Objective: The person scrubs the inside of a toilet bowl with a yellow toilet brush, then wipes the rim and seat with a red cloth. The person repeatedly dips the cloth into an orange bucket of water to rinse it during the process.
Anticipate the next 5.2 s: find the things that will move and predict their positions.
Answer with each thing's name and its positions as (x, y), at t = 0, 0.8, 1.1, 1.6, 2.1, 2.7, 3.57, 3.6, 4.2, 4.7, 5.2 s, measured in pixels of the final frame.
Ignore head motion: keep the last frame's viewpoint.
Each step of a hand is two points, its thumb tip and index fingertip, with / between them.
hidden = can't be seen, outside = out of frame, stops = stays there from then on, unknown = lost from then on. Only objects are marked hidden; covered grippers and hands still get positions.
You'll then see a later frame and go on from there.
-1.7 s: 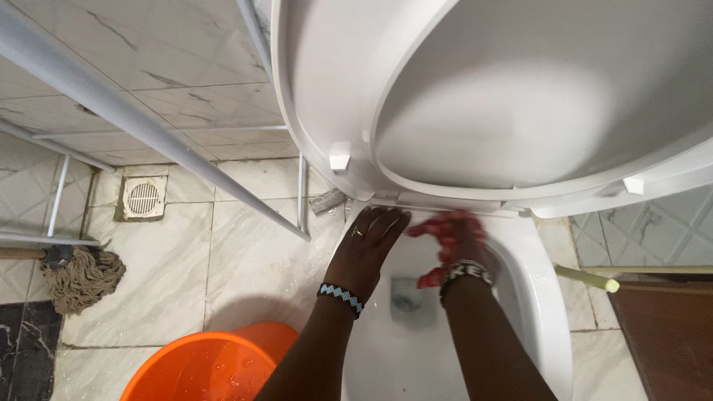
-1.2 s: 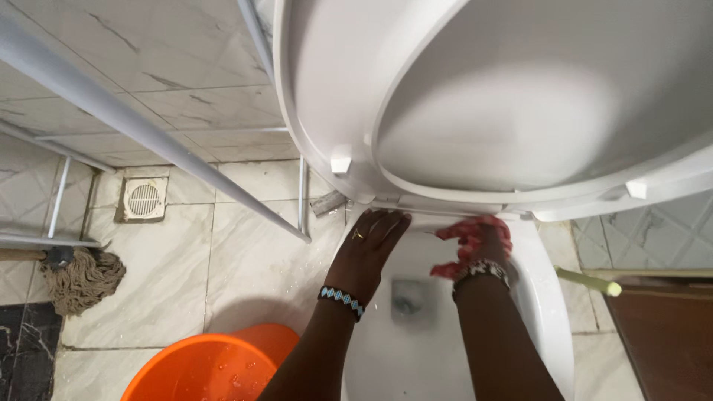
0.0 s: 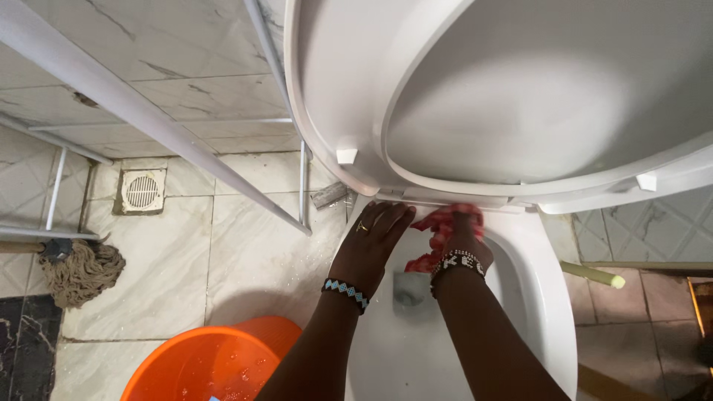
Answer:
red and white cloth: (448, 228) (440, 229) (445, 233) (421, 258) (417, 257) (434, 267) (462, 244) (456, 242) (418, 225) (450, 234) (482, 237)
left hand: (376, 243)/(411, 206) (379, 245)/(412, 210) (385, 243)/(415, 210) (399, 252)/(419, 219) (396, 253)/(401, 232) (422, 277)/(408, 248) (413, 273)/(406, 272) (409, 279)/(400, 276) (412, 272)/(406, 268) (410, 276)/(402, 273) (410, 277)/(405, 274)
right hand: (464, 208)/(454, 217) (457, 207)/(436, 221) (447, 211)/(435, 220) (432, 225)/(417, 223) (430, 222)/(416, 235) (440, 253)/(435, 242) (480, 226)/(467, 226) (474, 220)/(462, 221) (432, 207)/(431, 213) (474, 216)/(467, 212) (487, 214)/(477, 213)

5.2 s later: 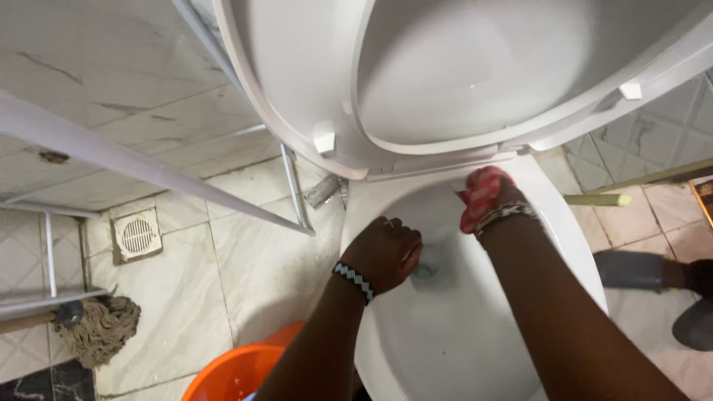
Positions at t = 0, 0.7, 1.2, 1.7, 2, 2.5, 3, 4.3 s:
red and white cloth: (480, 194) (503, 186) (478, 190) (438, 197) (410, 197) (377, 225) (370, 259) (390, 386)
left hand: (417, 250)/(412, 249) (415, 249)/(406, 253) (422, 244)/(419, 201) (416, 237)/(410, 192) (395, 228)/(392, 207) (369, 262)/(352, 233) (343, 261)/(349, 235) (391, 338)/(387, 341)
right hand: (480, 170)/(471, 172) (486, 161)/(478, 171) (502, 184)/(487, 185) (453, 194)/(448, 188) (416, 189)/(419, 175) (375, 215)/(367, 211) (360, 259)/(359, 250) (370, 400)/(378, 363)

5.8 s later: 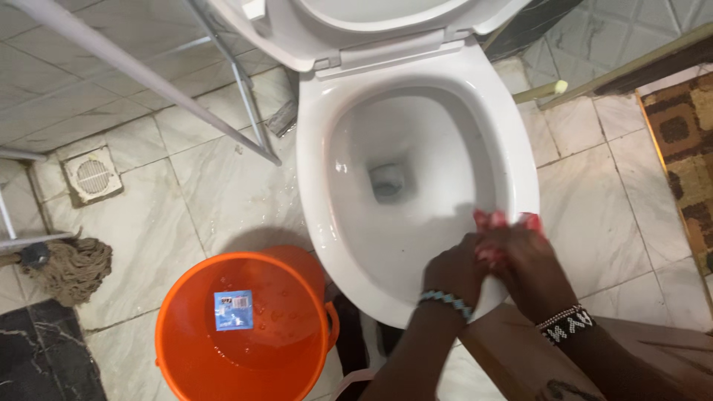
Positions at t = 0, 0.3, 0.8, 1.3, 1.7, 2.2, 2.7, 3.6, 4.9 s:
red and white cloth: (499, 234) (523, 163) (521, 168) (479, 70) (466, 60) (456, 52) (418, 74) (396, 89) (423, 103)
left hand: (493, 260)/(480, 240) (525, 198)/(520, 165) (515, 177)/(502, 181) (474, 92)/(466, 101) (459, 75)/(447, 83) (380, 91)/(390, 55) (355, 114)/(377, 78) (343, 126)/(375, 86) (338, 125)/(378, 85)
right hand: (483, 259)/(485, 246) (550, 154)/(545, 146) (516, 194)/(541, 173) (481, 93)/(501, 58) (459, 75)/(482, 31) (452, 72)/(469, 41) (420, 87)/(433, 60) (402, 101)/(406, 77) (417, 81)/(404, 90)

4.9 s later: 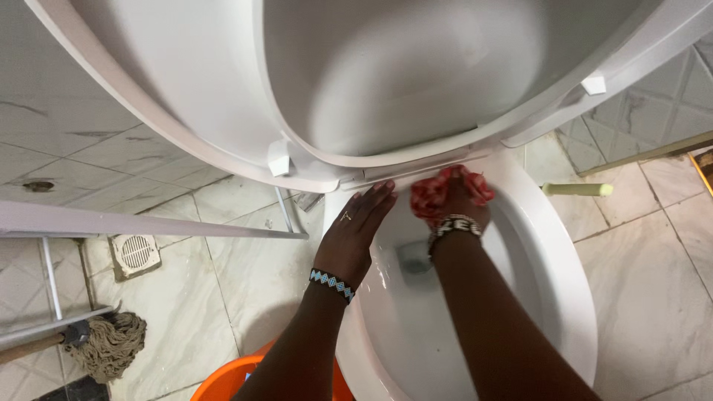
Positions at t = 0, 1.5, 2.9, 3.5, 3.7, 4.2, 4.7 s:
red and white cloth: (443, 192) (419, 195) (386, 219) (403, 207) (447, 194) (444, 190) (538, 293)
left hand: (353, 233)/(393, 197) (359, 227)/(389, 184) (374, 222)/(382, 187) (360, 229)/(374, 198) (357, 229)/(372, 198) (360, 226)/(375, 197) (355, 222)/(372, 196)
right hand: (437, 170)/(424, 178) (421, 176)/(408, 183) (366, 226)/(371, 222) (416, 178)/(410, 186) (457, 169)/(450, 177) (456, 163)/(437, 167) (491, 284)/(515, 305)

